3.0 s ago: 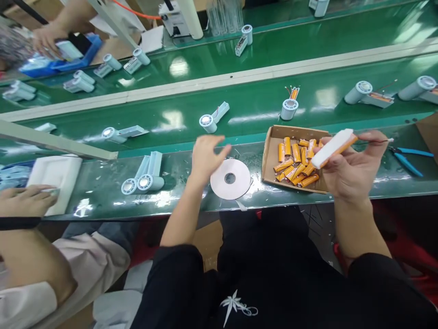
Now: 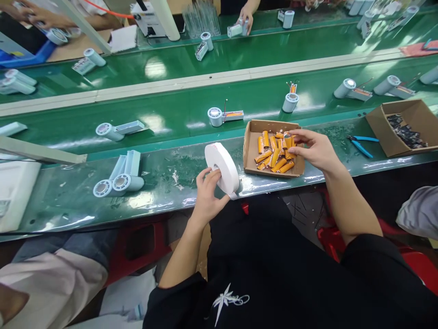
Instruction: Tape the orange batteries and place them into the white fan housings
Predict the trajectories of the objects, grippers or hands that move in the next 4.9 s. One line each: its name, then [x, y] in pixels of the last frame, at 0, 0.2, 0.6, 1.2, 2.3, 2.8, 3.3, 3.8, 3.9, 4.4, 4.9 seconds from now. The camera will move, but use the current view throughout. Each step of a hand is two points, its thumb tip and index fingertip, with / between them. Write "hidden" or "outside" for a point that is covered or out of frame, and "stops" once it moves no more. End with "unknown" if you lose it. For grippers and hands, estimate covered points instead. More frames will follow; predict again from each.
white tape roll: [222, 169] [230, 170] [240, 172] [241, 170] [210, 177] stops
orange battery: [289, 146] [289, 145] [274, 162] [282, 144] [305, 144] [253, 180] [247, 187] [247, 196] [251, 195] [269, 193] [227, 97]
white fan housing: [118, 131] [118, 131] [118, 131] [118, 131] [118, 131] [118, 131] [118, 131] [118, 131] [118, 131] [157, 124] [210, 118]
left hand: [230, 190]/[223, 173] [234, 190]/[232, 175] [234, 189]/[245, 176] [252, 191]/[251, 175] [213, 197]/[215, 181] [246, 188]/[247, 178] [241, 189]/[243, 183] [239, 193]/[246, 194] [247, 202]/[254, 198] [163, 131]/[164, 126] [214, 124]/[217, 124]
right hand: [283, 151]/[282, 135] [287, 150]/[282, 131] [271, 167]/[263, 149] [280, 146]/[285, 124] [303, 153]/[323, 135] [254, 193]/[253, 180] [248, 197]/[240, 186] [247, 203]/[236, 196] [243, 212]/[241, 212] [281, 211]/[271, 187] [233, 113]/[233, 93]

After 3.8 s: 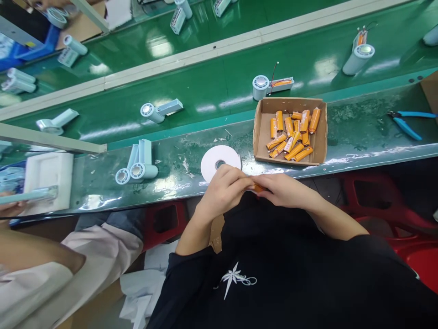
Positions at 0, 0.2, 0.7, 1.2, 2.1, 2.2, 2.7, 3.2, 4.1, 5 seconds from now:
white tape roll: [220, 164] [220, 164] [220, 164] [220, 164] [220, 164] [220, 164] [220, 171] [205, 140] [239, 160] [244, 164]
orange battery: [258, 187] [263, 188] [284, 189] [239, 71] [233, 99] [232, 97] [237, 77] stops
orange battery: hidden hidden hidden hidden hidden hidden hidden hidden [273, 130] [269, 148]
white fan housing: [159, 111] [159, 111] [163, 107] [216, 98] [226, 96] [227, 95] [249, 76] stops
left hand: [250, 184]/[256, 185] [258, 193]/[266, 190] [171, 116]/[172, 110] [222, 105]/[226, 105] [229, 86]/[235, 88] [229, 84]/[233, 85] [217, 193]/[223, 178] [230, 168]/[215, 145] [247, 183]/[240, 164] [232, 180]/[250, 168]
right hand: [258, 193]/[246, 185] [254, 202]/[252, 202] [295, 206]/[285, 179] [242, 89]/[242, 63] [237, 105]/[236, 101] [237, 105]/[238, 102] [324, 152]/[317, 154] [259, 211]/[265, 215] [271, 145]/[270, 145] [270, 151]/[257, 136]

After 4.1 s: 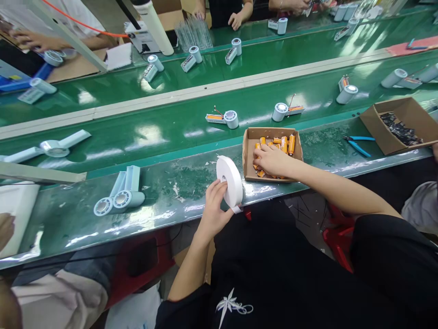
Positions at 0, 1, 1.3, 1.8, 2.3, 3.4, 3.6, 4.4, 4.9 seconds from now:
white tape roll: [230, 181] [234, 184] [238, 179] [211, 192] stops
orange battery: [215, 117] [215, 117] [215, 117] [215, 117] [215, 117] [215, 117] [215, 117] [240, 109] [252, 105]
orange battery: [258, 153] [256, 168] [277, 152] [308, 150] [334, 149] [222, 121] [222, 124] [234, 126] [236, 120]
white fan housing: [224, 119] [224, 119] [224, 119] [224, 119] [224, 119] [224, 119] [224, 119] [224, 119] [262, 107]
white fan housing: [130, 192] [130, 192] [130, 192] [130, 192] [144, 177] [218, 125] [219, 125] [228, 127] [229, 121]
left hand: [238, 202]/[231, 185] [223, 201]/[240, 187] [238, 196]/[246, 182] [199, 206]/[200, 193] [150, 180]/[155, 179] [213, 115]/[217, 116] [216, 115]/[219, 115] [224, 121]/[226, 120] [229, 123]/[232, 123]
right hand: [258, 166]/[256, 165] [256, 171]/[245, 159] [267, 160]/[268, 136] unknown

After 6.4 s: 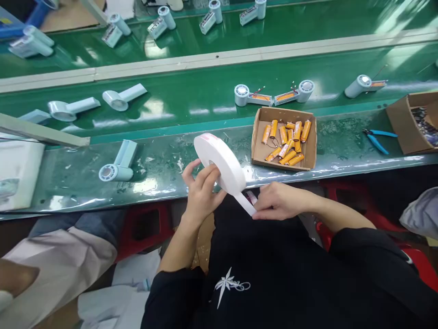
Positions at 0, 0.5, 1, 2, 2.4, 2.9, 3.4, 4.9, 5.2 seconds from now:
white tape roll: [220, 163] [222, 168] [232, 169] [242, 175] [238, 170] [250, 185] [225, 169] stops
orange battery: hidden [273, 153] [272, 127] [269, 163] [270, 164] [281, 151] [318, 157] [235, 103] [239, 105]
white fan housing: [119, 166] [119, 166] [119, 166] [119, 166] [119, 166] [119, 166] [125, 158] [228, 103] [232, 106]
left hand: [226, 184]/[222, 173] [236, 189]/[225, 172] [237, 188]/[234, 174] [233, 191]/[247, 178] [227, 185]/[246, 175] [251, 205]/[260, 192] [144, 160]/[133, 155] [231, 94]/[234, 96] [235, 93]/[237, 94]
right hand: [250, 218]/[256, 220] [274, 152]/[269, 152] [262, 128]/[258, 123] [265, 167]/[275, 159] [266, 171]/[262, 154] [292, 145]/[297, 137] [314, 157]/[334, 141] [239, 111]/[235, 108] [243, 113]/[241, 107]

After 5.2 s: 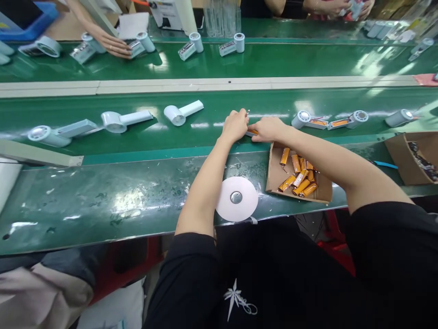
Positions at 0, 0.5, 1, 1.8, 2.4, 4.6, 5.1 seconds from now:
white tape roll: [236, 198] [236, 198] [237, 197] [204, 183] [242, 191] [226, 198] [226, 198]
orange battery: [253, 132] [255, 132] [278, 134] [366, 140] stops
white fan housing: [245, 132] [250, 131] [256, 125] [356, 135] stops
white fan housing: [181, 113] [181, 113] [181, 113] [181, 113] [181, 113] [229, 110] [249, 126]
left hand: [246, 118]/[247, 119] [250, 120]/[252, 117] [232, 223]/[236, 203] [232, 207]/[215, 189] [236, 210]/[248, 197] [227, 113]/[219, 103] [230, 130]/[244, 127]
right hand: [254, 138]/[251, 131] [257, 137]/[255, 130] [258, 130]/[256, 126] [281, 233]/[279, 231] [282, 170]/[270, 159] unknown

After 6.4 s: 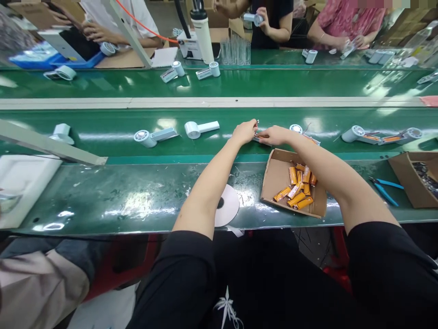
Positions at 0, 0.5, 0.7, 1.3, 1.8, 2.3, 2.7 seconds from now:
white tape roll: [224, 205] [224, 205] [219, 204] [238, 206] [234, 186] [243, 190] [255, 204]
orange battery: [261, 135] [276, 144] [331, 180] stops
orange battery: hidden hidden hidden hidden hidden [306, 172] [310, 210]
white fan housing: [255, 135] [265, 140] [297, 158] stops
left hand: [256, 129]/[257, 129] [261, 132]/[263, 128] [236, 196]/[240, 182] [231, 231]/[237, 215] [240, 204]/[235, 191] [241, 210]/[243, 194] [247, 223]/[254, 211]
right hand: [260, 142]/[257, 139] [271, 139]/[276, 138] [304, 147]/[301, 153] [273, 250]/[266, 236] [298, 192]/[298, 184] [303, 178]/[304, 165] [300, 215]/[299, 204]

